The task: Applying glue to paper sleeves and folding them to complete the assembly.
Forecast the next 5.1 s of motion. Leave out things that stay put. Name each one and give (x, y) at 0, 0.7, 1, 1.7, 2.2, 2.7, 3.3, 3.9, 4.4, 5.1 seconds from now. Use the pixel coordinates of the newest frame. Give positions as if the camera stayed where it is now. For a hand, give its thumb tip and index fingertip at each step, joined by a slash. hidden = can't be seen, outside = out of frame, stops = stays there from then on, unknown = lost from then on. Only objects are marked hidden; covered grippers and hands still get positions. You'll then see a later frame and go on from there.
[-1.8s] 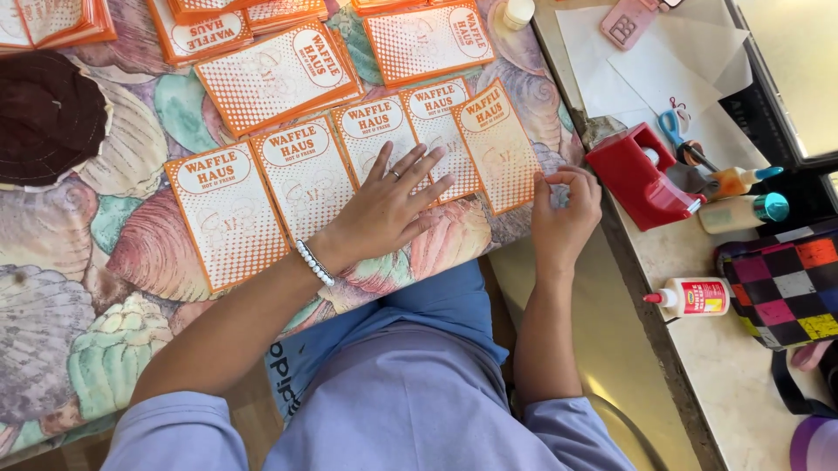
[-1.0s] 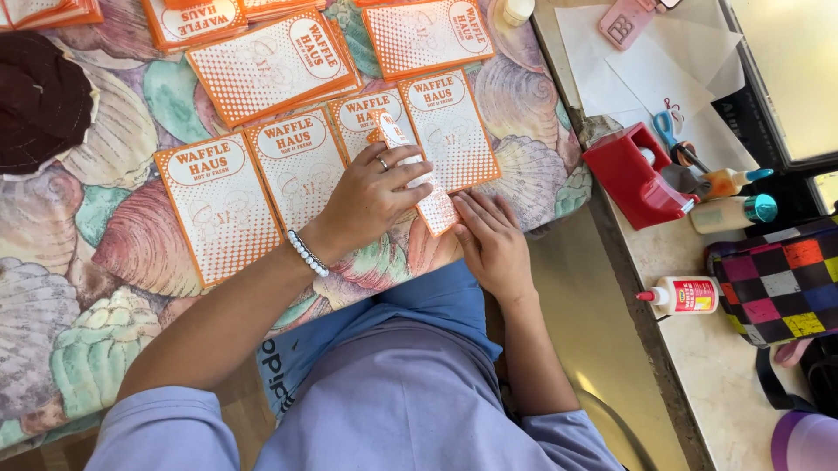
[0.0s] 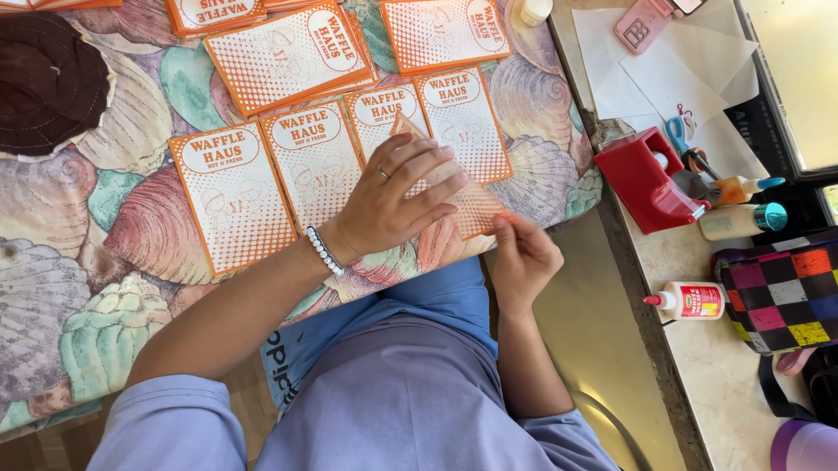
orange and white Waffle Haus paper sleeve: (452, 183) (495, 164) (495, 164) (503, 164) stops
white glue bottle with red nozzle: (690, 301) (690, 301) (690, 301) (680, 297) (693, 281) (606, 246) (522, 233) (514, 234) (519, 230) (562, 219)
left hand: (459, 207)/(469, 178) (448, 213)/(463, 196) (452, 226)/(464, 202) (441, 264)/(455, 216) (440, 248)/(458, 204) (446, 243)/(457, 207) (450, 264)/(462, 229) (455, 262)/(462, 232) stops
right hand: (498, 218)/(504, 211) (482, 227)/(525, 187) (521, 199)/(524, 209) (691, 271)/(736, 295) (673, 267)/(762, 303) (583, 233)/(625, 237) (502, 228)/(536, 221) (500, 226)/(530, 222) (507, 220)/(536, 218) (560, 206)/(581, 209)

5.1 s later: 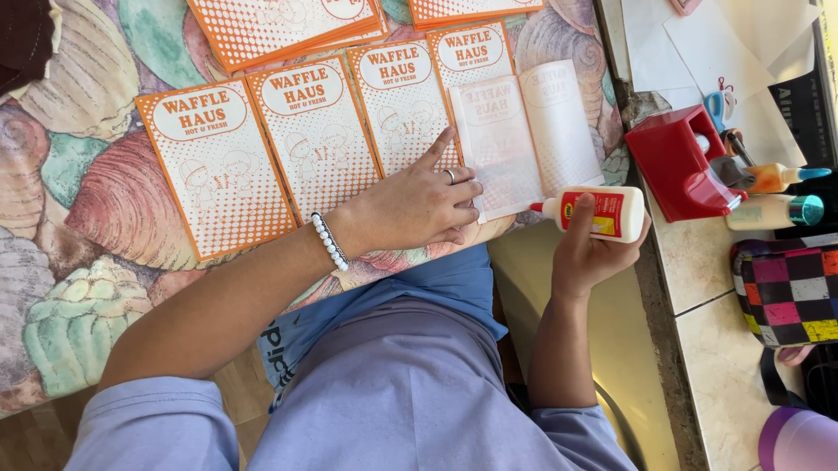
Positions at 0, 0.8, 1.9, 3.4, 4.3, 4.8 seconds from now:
orange and white Waffle Haus paper sleeve: (526, 140) (526, 140) (522, 141) (481, 141) stops
white glue bottle with red nozzle: (596, 212) (597, 212) (682, 251) (517, 234) (533, 228) (568, 221)
left hand: (468, 247)/(472, 215) (465, 249)/(471, 215) (479, 202)/(516, 192) (455, 210)/(470, 178) (446, 221)/(463, 183) (443, 220)/(461, 181)
right hand: (589, 194)/(613, 199) (593, 195)/(617, 200) (694, 242)/(712, 245) (502, 224)/(534, 212) (524, 217)/(545, 213) (567, 208)/(586, 207)

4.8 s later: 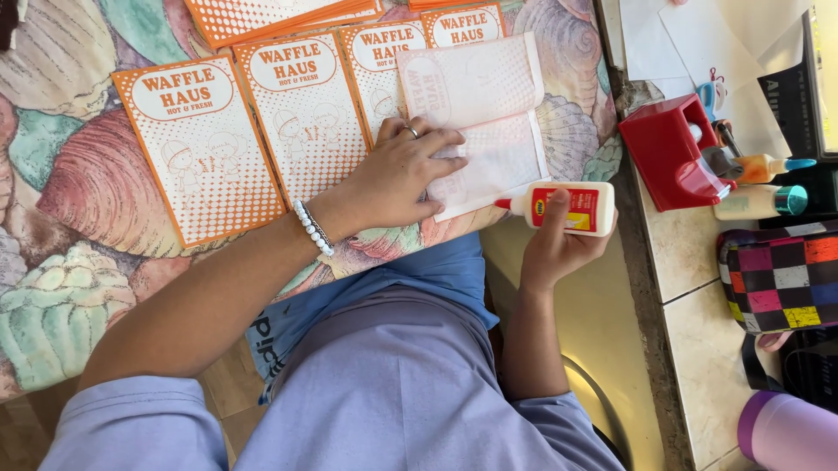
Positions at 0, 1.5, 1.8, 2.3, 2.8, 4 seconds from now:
white glue bottle with red nozzle: (564, 208) (605, 197) (572, 205) (579, 205) (607, 196) (703, 243)
left hand: (438, 206)/(458, 167) (436, 208)/(459, 165) (437, 209)/(460, 165) (438, 210)/(460, 166) (438, 209)/(459, 165) (459, 119)/(455, 29)
right hand: (564, 194)/(582, 195) (604, 184)/(623, 186) (564, 189)/(586, 194) (573, 190)/(593, 197) (608, 181)/(626, 186) (718, 227)/(773, 232)

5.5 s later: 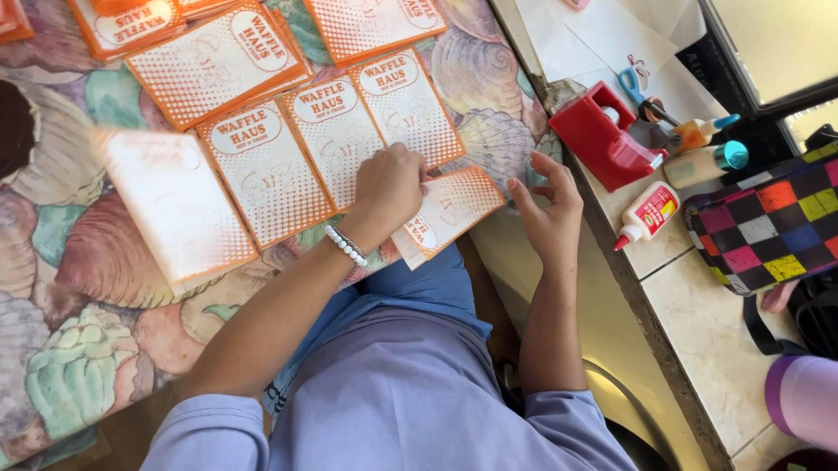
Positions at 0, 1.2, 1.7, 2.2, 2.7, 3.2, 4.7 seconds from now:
orange and white Waffle Haus paper sleeve: (449, 213) (447, 228) (443, 243) (446, 241) (424, 254) (414, 249) (406, 238)
left hand: (423, 192)/(419, 184) (426, 216)/(421, 204) (418, 235)/(411, 223) (403, 230)/(398, 226) (391, 242)/(385, 241) (393, 230)/(389, 234) (314, 234)/(308, 230)
right hand: (508, 181)/(532, 153) (491, 216)/(577, 163) (494, 235)/(599, 179) (490, 237)/(594, 177) (469, 227)/(504, 179) (417, 219)/(423, 221) (488, 205)/(539, 137)

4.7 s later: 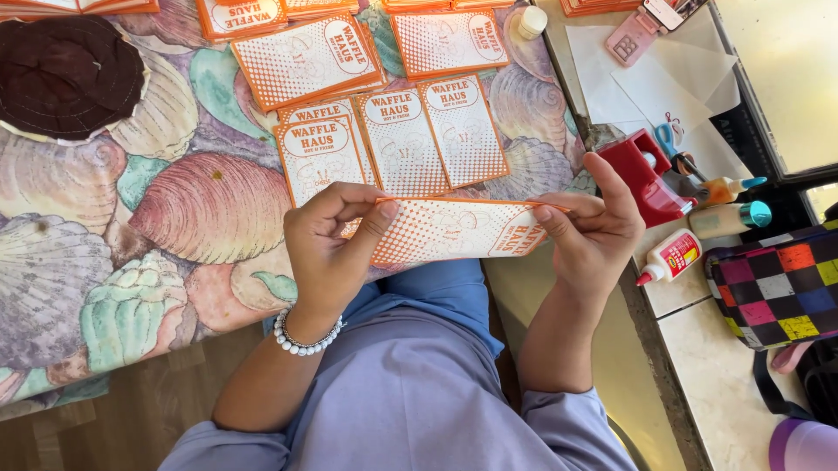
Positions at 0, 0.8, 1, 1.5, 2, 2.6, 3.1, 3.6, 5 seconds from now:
orange and white Waffle Haus paper sleeve: (458, 229) (472, 234) (482, 239) (480, 234) (476, 234) (469, 238) (481, 235) (535, 206) (554, 130)
orange and white Waffle Haus paper sleeve: (462, 131) (462, 131) (462, 131) (462, 131) (462, 131) (462, 131) (462, 131) (462, 131) (499, 158)
left hand: (391, 203)/(386, 199) (400, 203)/(398, 201) (420, 222)/(425, 205) (450, 280)/(448, 229) (447, 284)/(443, 223) (447, 288)/(441, 224) (450, 286)/(442, 223) (451, 245)/(450, 215) (467, 190)/(474, 167)
right hand: (538, 210)/(596, 154) (533, 198)/(553, 170) (510, 194)/(507, 180) (511, 197)/(507, 190) (505, 199)/(512, 181) (492, 220)/(486, 192) (563, 218)/(565, 194) (560, 185)/(605, 134) (564, 196)/(626, 179)

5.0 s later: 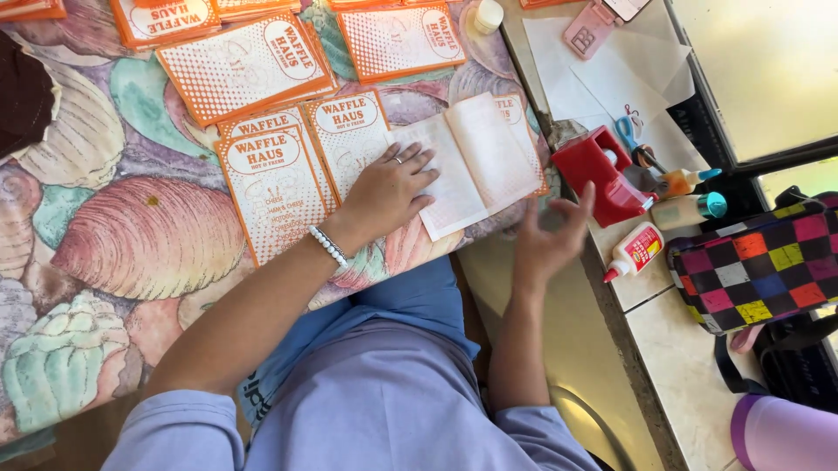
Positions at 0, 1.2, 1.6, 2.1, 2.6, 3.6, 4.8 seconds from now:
white glue bottle with red nozzle: (635, 250) (636, 278) (489, 233) (495, 236) (480, 238) (514, 228) (606, 245)
left hand: (434, 199)/(439, 174) (426, 220)/(439, 196) (431, 231)/(447, 201) (432, 238)/(448, 200) (432, 238)/(448, 200) (431, 240)/(448, 199) (464, 167)/(468, 93)
right hand: (532, 198)/(591, 181) (599, 265)/(654, 254) (463, 236)/(479, 234) (474, 227)/(484, 230) (459, 228)/(468, 233) (496, 218)/(506, 224) (607, 236)/(605, 237)

